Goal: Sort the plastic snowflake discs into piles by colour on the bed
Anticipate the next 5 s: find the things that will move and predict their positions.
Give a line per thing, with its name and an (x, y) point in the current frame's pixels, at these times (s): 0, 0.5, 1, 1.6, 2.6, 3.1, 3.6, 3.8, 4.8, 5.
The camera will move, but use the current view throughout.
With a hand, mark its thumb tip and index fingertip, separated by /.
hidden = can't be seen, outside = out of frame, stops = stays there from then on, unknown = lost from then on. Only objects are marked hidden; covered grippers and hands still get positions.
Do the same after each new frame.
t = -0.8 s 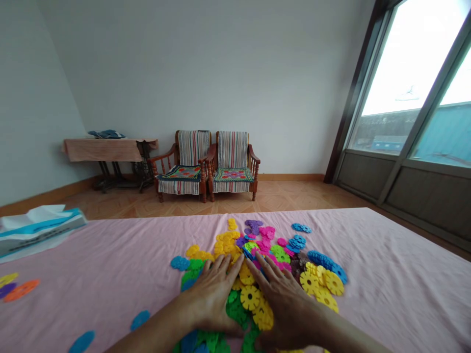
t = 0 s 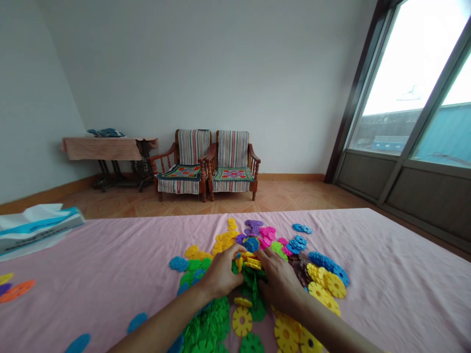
pile of colourful plastic snowflake discs: (250, 286) (254, 293) (262, 291) (258, 293) (246, 292) (237, 296) (231, 295) (226, 297) (229, 285) (231, 286)
light blue snowflake disc: (78, 344) (78, 344) (78, 344) (78, 344) (78, 344) (78, 344) (106, 328) hidden hidden hidden
left hand: (241, 278)/(251, 255) (233, 265)/(242, 247) (294, 282)/(292, 243) (264, 272)/(270, 256) (306, 352)/(305, 317) (209, 271)/(214, 251) (123, 322)/(129, 301) (171, 281)/(176, 277) (220, 248)/(214, 238) (229, 253)/(221, 236)
right hand: (265, 284)/(252, 262) (276, 255)/(270, 241) (321, 297)/(309, 247) (278, 276)/(272, 255) (331, 341)/(304, 285) (262, 272)/(253, 256) (286, 266)/(279, 243) (273, 268)/(262, 247) unknown

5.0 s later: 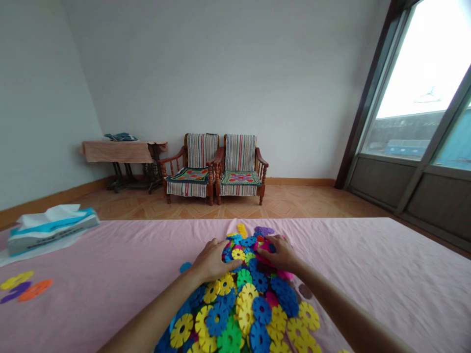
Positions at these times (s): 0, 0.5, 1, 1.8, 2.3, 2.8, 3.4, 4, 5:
pile of colourful plastic snowflake discs: (243, 296) (246, 295) (246, 294) (248, 300) (250, 313) (248, 314) (242, 312) (242, 307) (235, 311)
left hand: (241, 261)/(231, 241) (249, 279)/(249, 241) (250, 245)/(253, 223) (247, 260)/(252, 252) outside outside outside/(208, 303) (215, 314)/(228, 287) outside/(205, 300)
right hand: (261, 249)/(265, 238) (259, 258)/(252, 250) (255, 228)/(255, 224) (256, 257)/(254, 247) outside/(339, 321) outside outside/(252, 267) outside/(256, 325) outside/(218, 298)

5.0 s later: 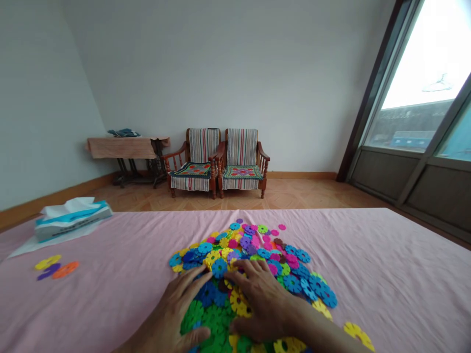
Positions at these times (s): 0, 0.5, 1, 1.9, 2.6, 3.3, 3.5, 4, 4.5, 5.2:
pile of colourful plastic snowflake discs: (239, 284) (251, 294) (250, 294) (243, 290) (242, 286) (251, 286) (248, 285) (240, 279) (245, 282) (243, 286)
left hand: (205, 332)/(213, 276) outside/(221, 300) outside/(215, 293) (229, 261)/(232, 234) (226, 288)/(229, 235) (245, 290)/(257, 253) (237, 262)/(242, 239) (238, 252)/(233, 231) (237, 261)/(239, 238) (231, 272)/(242, 256)
right hand: (234, 336)/(224, 274) outside/(357, 315) unknown

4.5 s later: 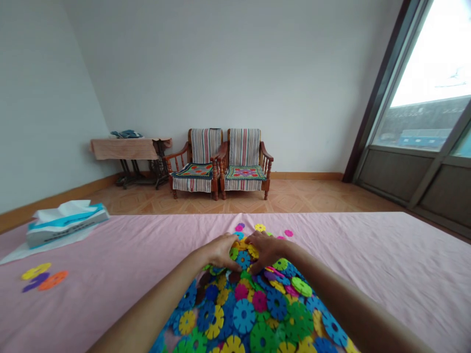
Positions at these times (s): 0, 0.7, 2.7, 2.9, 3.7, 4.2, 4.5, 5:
pile of colourful plastic snowflake discs: (249, 298) (247, 308) hidden (251, 306) (246, 309) (246, 308) (251, 308) (257, 313)
left hand: (240, 273)/(242, 246) (232, 291)/(246, 269) unknown
right hand: (253, 279)/(245, 245) (276, 306)/(262, 294) unknown

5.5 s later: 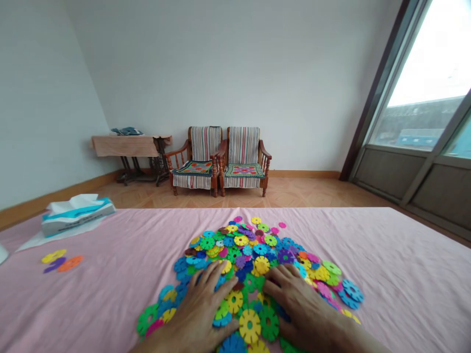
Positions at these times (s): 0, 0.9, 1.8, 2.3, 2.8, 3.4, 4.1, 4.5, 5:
left hand: (238, 325)/(240, 281) (241, 323)/(252, 272) (234, 247)/(230, 232) (264, 310)/(270, 272) (210, 305)/(215, 264) (207, 311)/(210, 264) (207, 312)/(211, 266) (207, 315)/(209, 266) (208, 318)/(211, 267)
right hand: (276, 320)/(267, 304) (276, 263)/(271, 259) (284, 294)/(272, 269) (328, 258)/(330, 250) (297, 271)/(294, 250) (317, 290)/(304, 251) (304, 299)/(291, 268) (245, 272)/(240, 249) (273, 265)/(277, 233)

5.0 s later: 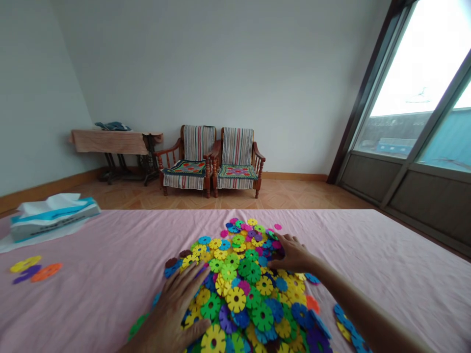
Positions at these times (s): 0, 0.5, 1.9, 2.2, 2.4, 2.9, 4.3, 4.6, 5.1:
pile of colourful plastic snowflake discs: (239, 290) (234, 296) (235, 298) (234, 298) (233, 298) (229, 299) (231, 308) (224, 294) (214, 275)
left hand: (206, 324)/(209, 270) (188, 274)/(185, 252) outside/(194, 311) (204, 303)/(209, 266) outside/(236, 309) outside outside outside/(264, 330) (196, 315)/(208, 297)
right hand: (270, 266)/(274, 235) (276, 278)/(276, 265) (286, 352)/(271, 289) (270, 303)/(258, 263) (313, 304)/(300, 276) (315, 328)/(299, 302) outside/(287, 338) (264, 324)/(258, 279) (215, 320)/(210, 278)

